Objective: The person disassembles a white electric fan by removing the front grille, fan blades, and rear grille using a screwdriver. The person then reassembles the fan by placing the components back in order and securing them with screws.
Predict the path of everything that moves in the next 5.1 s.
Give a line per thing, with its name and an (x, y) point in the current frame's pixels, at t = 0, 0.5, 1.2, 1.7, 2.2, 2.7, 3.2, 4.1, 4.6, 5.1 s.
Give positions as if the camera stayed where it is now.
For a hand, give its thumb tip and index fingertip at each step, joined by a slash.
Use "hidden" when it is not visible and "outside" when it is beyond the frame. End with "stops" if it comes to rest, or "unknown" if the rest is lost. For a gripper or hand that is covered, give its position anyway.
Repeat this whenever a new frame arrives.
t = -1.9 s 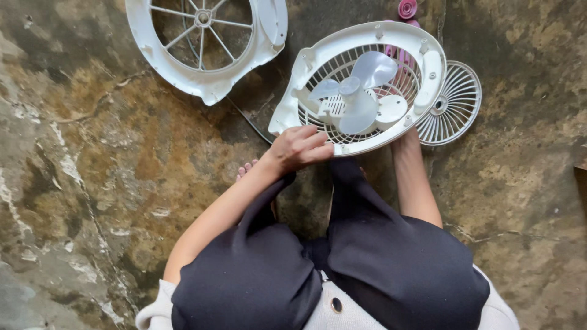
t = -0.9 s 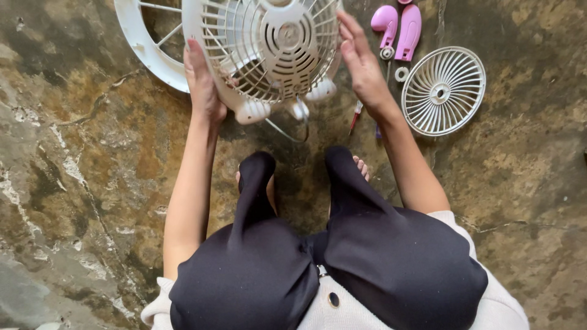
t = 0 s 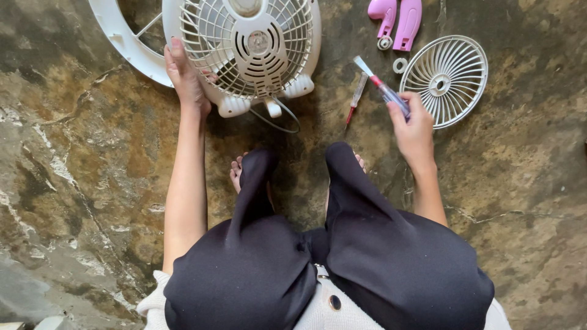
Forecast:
white fan rear housing with motor and blades: (246, 41) (241, 36) (252, 40) (252, 39) (255, 31) outside (246, 35) (273, 50) (273, 55) (277, 51)
purple-handled screwdriver: (389, 93) (347, 101) (330, 102) (323, 108) (330, 101) (330, 101) (330, 101) (327, 129) (320, 140) hidden
white spoked fan front frame: (136, 32) (136, 32) (136, 32) (136, 32) (136, 32) (181, 80) (151, 15) (180, 64) stops
left hand: (176, 45)/(185, 39) (176, 41)/(182, 39) (184, 43)/(185, 37) (184, 40)/(174, 30) (182, 34)/(174, 21) (110, 27)/(120, 27) (177, 49)/(176, 43) (273, 80)/(258, 49) (273, 94)/(281, 62) (322, 142)/(328, 128)
right hand: (390, 106)/(396, 103) (345, 105)/(356, 97) (319, 111)/(326, 99) (327, 142)/(318, 92) (324, 32)/(325, 17) outside (320, 28)/(319, 16) (325, 150)/(330, 120) (329, 158)/(294, 146) (332, 165)/(312, 142)

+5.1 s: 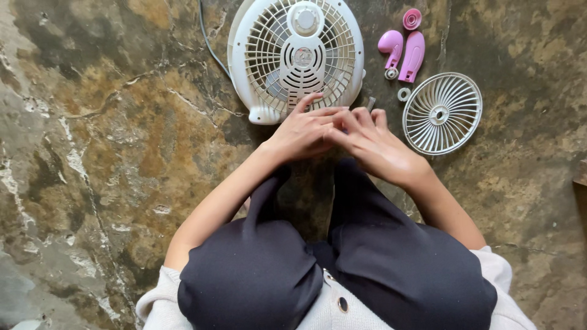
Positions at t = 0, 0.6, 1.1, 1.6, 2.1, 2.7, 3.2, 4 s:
purple-handled screwdriver: hidden hidden (335, 132) hidden hidden (337, 127) (340, 126) (339, 119)
left hand: (332, 142)/(338, 129) (330, 134)/(333, 123) (327, 135)/(331, 124) (334, 134)/(342, 115) (332, 129)/(342, 109) (328, 131)/(341, 116) (327, 128)/(341, 114) (330, 129)/(348, 105)
right hand: (343, 154)/(326, 130) (334, 149)/(322, 132) (339, 150)/(325, 138) (346, 142)/(338, 128) (337, 134)/(334, 117) (342, 152)/(331, 137) (342, 148)/(333, 138) (342, 132)/(346, 119)

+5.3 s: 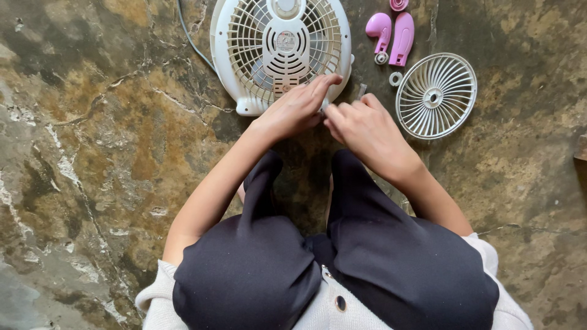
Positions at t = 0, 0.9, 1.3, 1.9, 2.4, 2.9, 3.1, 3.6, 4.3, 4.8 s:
white fan rear housing with motor and blades: (283, 43) (279, 44) (283, 46) (284, 50) (283, 50) (278, 58) (278, 59) (280, 55) (305, 98) (317, 96)
purple-handled screwdriver: hidden (330, 119) (330, 116) (331, 112) (401, 84) (381, 113) (374, 113) stops
left hand: (319, 111)/(335, 75) (319, 121)/(340, 81) (252, 45)/(244, 20) (278, 63)/(260, 28) (286, 72)/(244, 23) (213, 47)/(209, 40) (211, 40)/(207, 35) (215, 37)/(214, 42) (225, 110)/(221, 87) (263, 140)/(253, 112)
right hand: (332, 129)/(335, 121) (338, 139)/(323, 129) (335, 132)/(320, 119) (329, 136)/(327, 112) (418, 100)/(423, 91) (381, 130)/(386, 118) (373, 131)/(383, 114) (341, 66)/(345, 55) (363, 73)/(364, 55) (364, 77)/(380, 70)

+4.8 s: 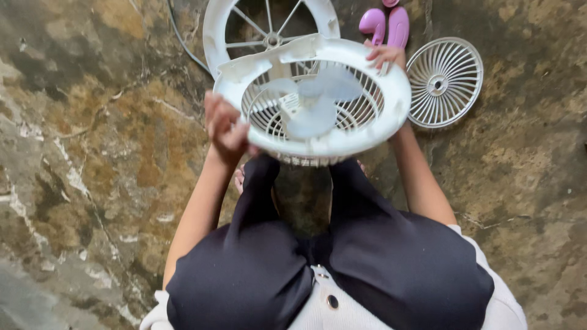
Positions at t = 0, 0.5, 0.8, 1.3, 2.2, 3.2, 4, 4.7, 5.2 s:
white fan rear housing with motor and blades: (310, 101) (254, 37) (253, 48) (263, 54) (278, 59) (271, 75) stops
left hand: (255, 149)/(246, 122) outside (128, 8)/outside (166, 15)/(189, 10) (204, 33)/(220, 44) (186, 66)/(207, 58) (177, 66)/(199, 55) (179, 66)/(200, 54) (172, 63)/(189, 49)

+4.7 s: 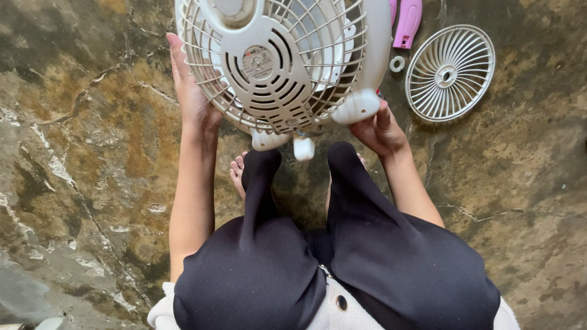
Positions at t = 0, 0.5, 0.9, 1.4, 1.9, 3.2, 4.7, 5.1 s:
white fan rear housing with motor and blades: (275, 60) (275, 64) (311, 100) (297, 99) (302, 105) (241, 32) (230, 20) (240, 23)
purple-handled screwdriver: (379, 93) (379, 93) (379, 93) (379, 93) (379, 93) (379, 93) (379, 93) (373, 107)
left hand: (168, 45)/(191, 28) (159, 44)/(179, 22) (174, 87)/(184, 64) (209, 109)/(217, 55) (230, 113)/(233, 68) (110, 19)/outside (137, 39)/(167, 27) (143, 48)/(161, 33)
right hand: (387, 106)/(356, 94) (381, 99)/(354, 86) (385, 53)/(352, 44) (375, 44)/(357, 26) (382, 62)/(403, 23) (349, 3)/(338, 13) unknown

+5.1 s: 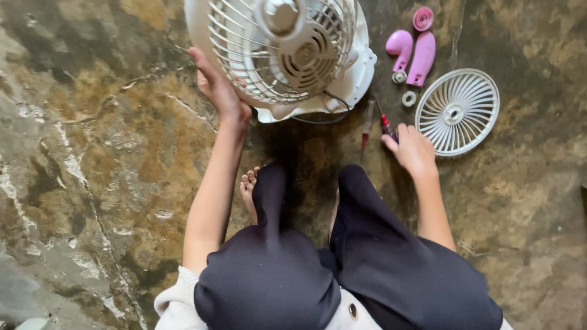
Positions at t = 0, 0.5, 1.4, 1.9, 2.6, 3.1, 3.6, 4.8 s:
white fan rear housing with motor and blades: (280, 44) (291, 57) (293, 61) (291, 61) (289, 61) (296, 61) (294, 64) (294, 45)
purple-handled screwdriver: (388, 128) (404, 137) (307, 139) (305, 139) (304, 135) hidden hidden hidden
left hand: (193, 53)/(205, 45) (206, 51)/(232, 43) (214, 49)/(234, 59) (214, 54)/(234, 60) (213, 56)/(232, 71) (229, 52)/(233, 75) (291, 123)/(290, 98) (306, 129)/(311, 109)
right hand: (383, 139)/(401, 135) (404, 146)/(416, 145) (311, 145)/(321, 134) (311, 144)/(323, 135) (308, 142)/(322, 134) (308, 128)/(307, 127) (302, 120)/(301, 110) (311, 141)/(307, 128)

